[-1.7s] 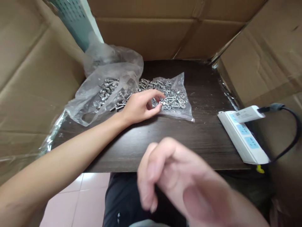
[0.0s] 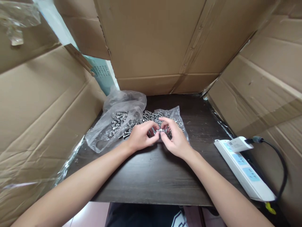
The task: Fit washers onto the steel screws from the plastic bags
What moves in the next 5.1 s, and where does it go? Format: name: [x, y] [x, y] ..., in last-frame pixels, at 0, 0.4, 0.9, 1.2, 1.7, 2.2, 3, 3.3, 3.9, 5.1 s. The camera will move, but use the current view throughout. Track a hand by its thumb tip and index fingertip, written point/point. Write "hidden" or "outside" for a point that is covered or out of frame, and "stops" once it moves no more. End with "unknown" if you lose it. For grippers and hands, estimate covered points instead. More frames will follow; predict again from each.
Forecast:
right hand: [162, 132]/[158, 120] [163, 130]/[159, 121] [163, 129]/[158, 122] [163, 129]/[157, 124] [162, 130]/[157, 125] [162, 130]/[158, 123] [168, 127]/[163, 119] [168, 126]/[162, 119] [165, 125]/[158, 122] [166, 125]/[158, 121]

